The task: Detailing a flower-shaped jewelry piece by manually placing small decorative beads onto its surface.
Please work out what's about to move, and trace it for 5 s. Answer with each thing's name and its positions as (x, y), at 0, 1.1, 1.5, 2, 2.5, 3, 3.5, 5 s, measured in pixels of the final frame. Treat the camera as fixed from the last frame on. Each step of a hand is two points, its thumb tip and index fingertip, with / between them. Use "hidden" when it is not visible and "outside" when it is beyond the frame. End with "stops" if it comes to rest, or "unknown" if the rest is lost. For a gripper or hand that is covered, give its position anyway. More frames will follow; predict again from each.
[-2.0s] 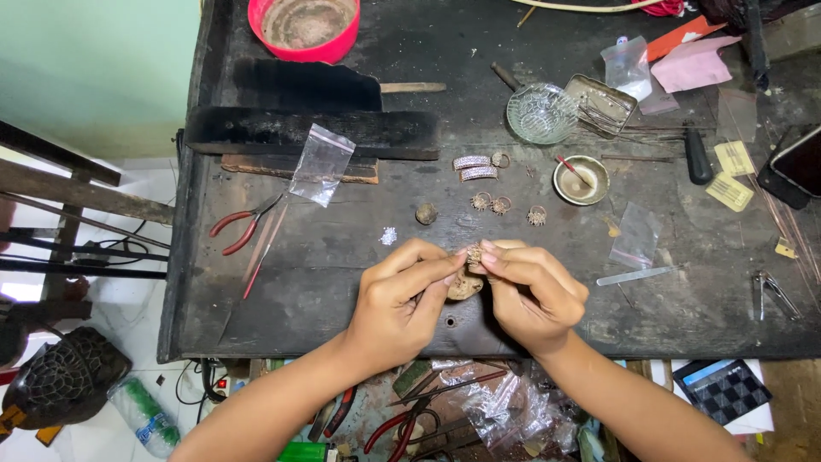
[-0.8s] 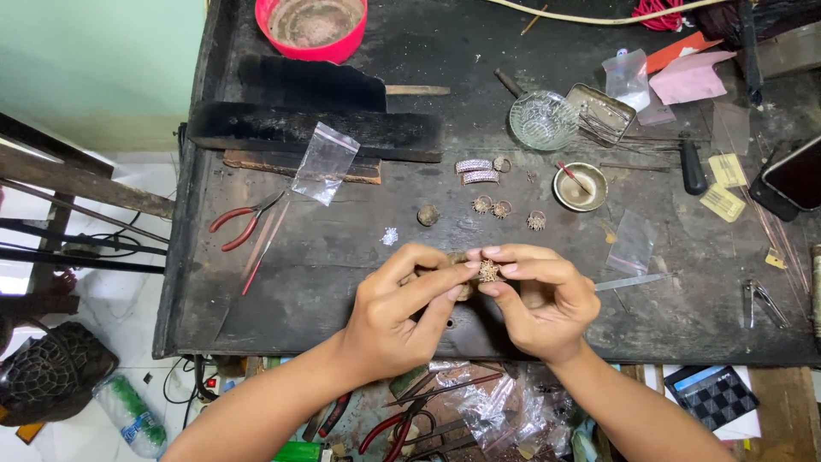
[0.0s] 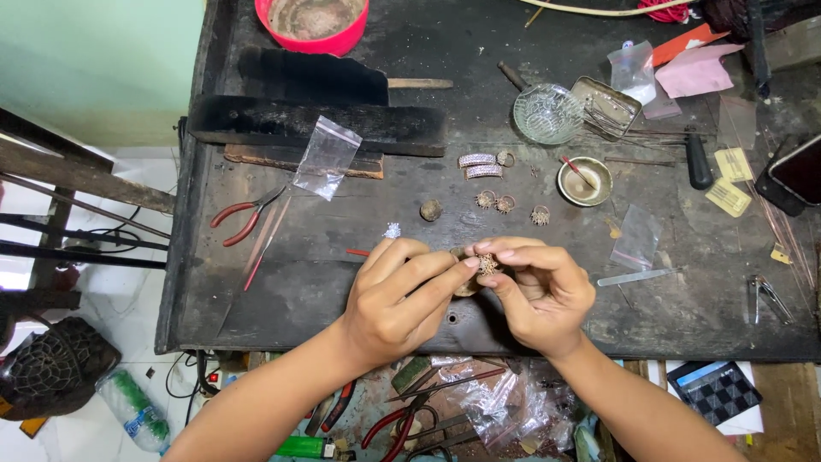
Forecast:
flower-shaped jewelry piece: (488, 264) (477, 270) (475, 269) (474, 270) (484, 262) (502, 266) (509, 241) (473, 236)
thin red bead-picking stick: (382, 255) hidden hidden hidden hidden hidden hidden (367, 236)
left hand: (454, 271)/(472, 271) (447, 263)/(463, 275) (445, 265)/(460, 272) (448, 268)/(463, 267) (428, 255)/(442, 245) (366, 235)/(379, 223) (398, 229)/(417, 218) (362, 240)/(373, 234)
right hand: (483, 274)/(499, 264) (473, 270)/(486, 269) (470, 269)/(483, 269) (468, 270)/(481, 269) (489, 271)/(501, 254) (513, 270)/(516, 251) (515, 249)/(522, 231) (471, 245)/(479, 228)

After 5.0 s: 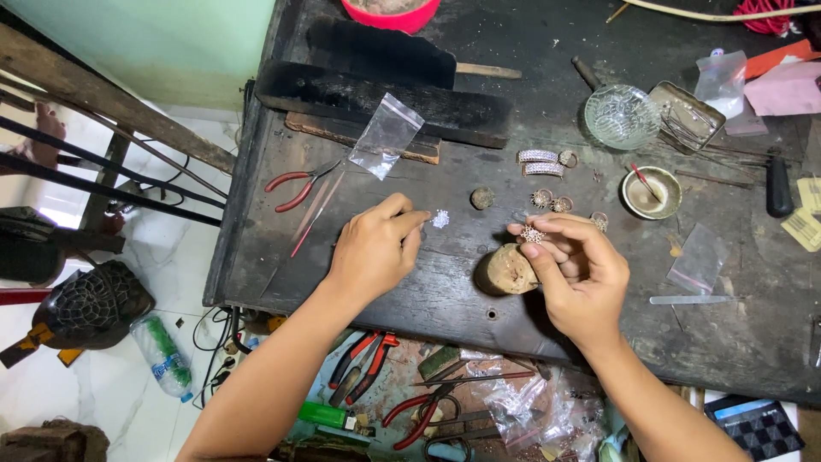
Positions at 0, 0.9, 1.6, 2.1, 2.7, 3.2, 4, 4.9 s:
thin red bead-picking stick: (418, 219) (384, 230) (417, 225) hidden hidden hidden hidden hidden
left hand: (413, 223)/(424, 218) (413, 225)/(425, 220) (418, 226)/(430, 219) (509, 244)/(534, 235) (495, 252)/(523, 245) stops
right hand: (528, 243)/(539, 227) (528, 242)/(538, 225) (524, 242)/(534, 221) (522, 246)/(538, 226) (522, 248)/(538, 235) (521, 245)/(536, 233) (523, 246)/(540, 235) (525, 244)/(538, 247)

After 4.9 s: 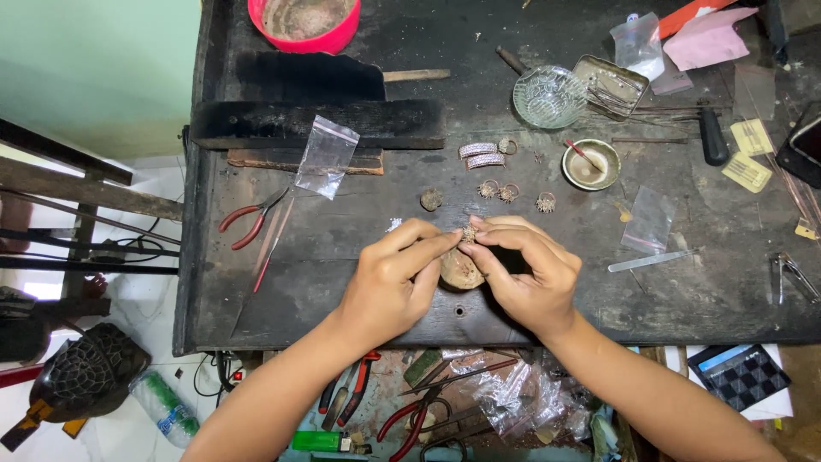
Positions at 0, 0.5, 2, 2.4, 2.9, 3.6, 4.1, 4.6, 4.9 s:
flower-shaped jewelry piece: (468, 234) (468, 235) (470, 240) (469, 242) (465, 244) (466, 245) (466, 245) (495, 242) (506, 251)
left hand: (439, 246)/(461, 244) (439, 247)/(460, 245) (440, 245)/(456, 248) (442, 244)/(457, 249) (440, 239)/(452, 252) (441, 239)/(453, 245) (441, 242)/(455, 243) (402, 204)/(415, 196) (396, 202)/(411, 194)
right hand: (465, 239)/(476, 239) (465, 239)/(478, 235) (467, 248)/(480, 236) (463, 248)/(477, 239) (463, 247)/(478, 245) (458, 250)/(476, 246) (458, 250)/(476, 245) (485, 251)/(499, 228) (498, 266)/(515, 236)

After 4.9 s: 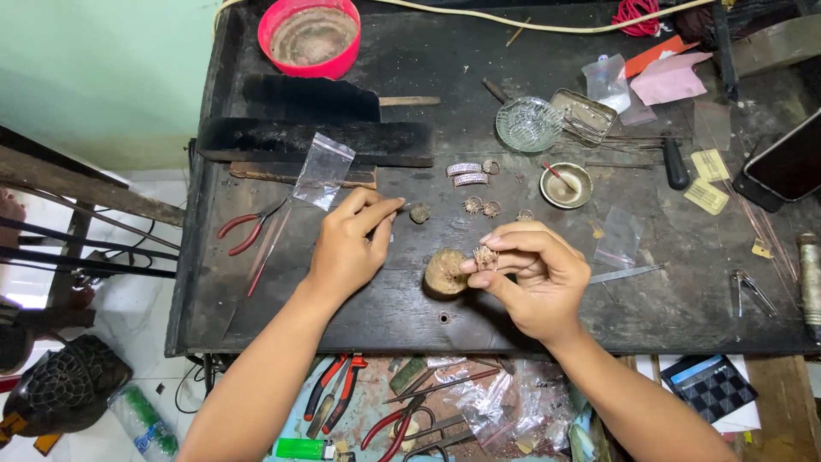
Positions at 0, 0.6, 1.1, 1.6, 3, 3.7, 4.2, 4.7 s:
flower-shaped jewelry piece: (485, 257) (483, 259) (482, 248) (473, 226) (468, 230) stops
thin red bead-picking stick: hidden (371, 230) (356, 238) (331, 255) (325, 251) (314, 243) (323, 251) (327, 252)
left hand: (387, 213)/(401, 206) (398, 229)/(415, 222) (379, 233)/(400, 215) (359, 244)/(372, 237) (350, 239)/(364, 231) stops
right hand: (477, 271)/(493, 244) (472, 274)/(492, 247) (474, 261)/(490, 241) (465, 237)/(479, 219) (463, 240)/(474, 222) stops

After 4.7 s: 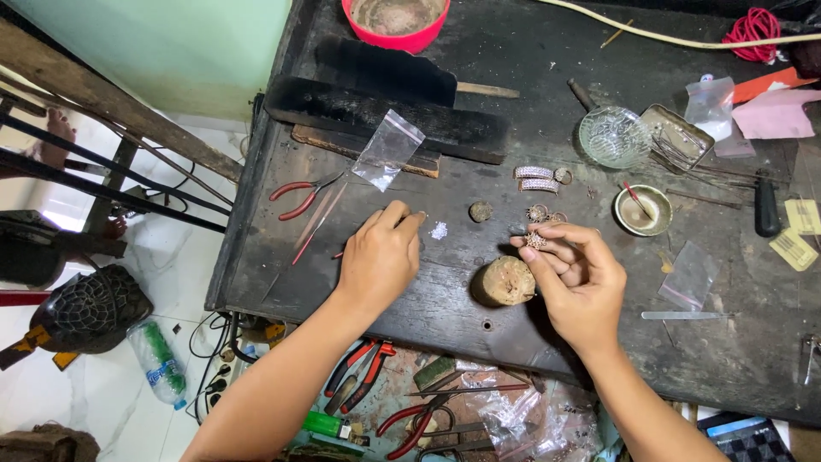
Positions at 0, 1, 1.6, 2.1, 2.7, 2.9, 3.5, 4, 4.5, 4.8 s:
left hand: (409, 227)/(421, 220) (410, 225)/(421, 218) (418, 223)/(430, 214) (516, 240)/(540, 232) (503, 254)/(529, 251) stops
right hand: (529, 253)/(544, 234) (528, 253)/(543, 236) (530, 253)/(546, 234) (526, 255)/(543, 241) (525, 255)/(544, 252) (524, 252)/(543, 253) (525, 251)/(538, 254) stops

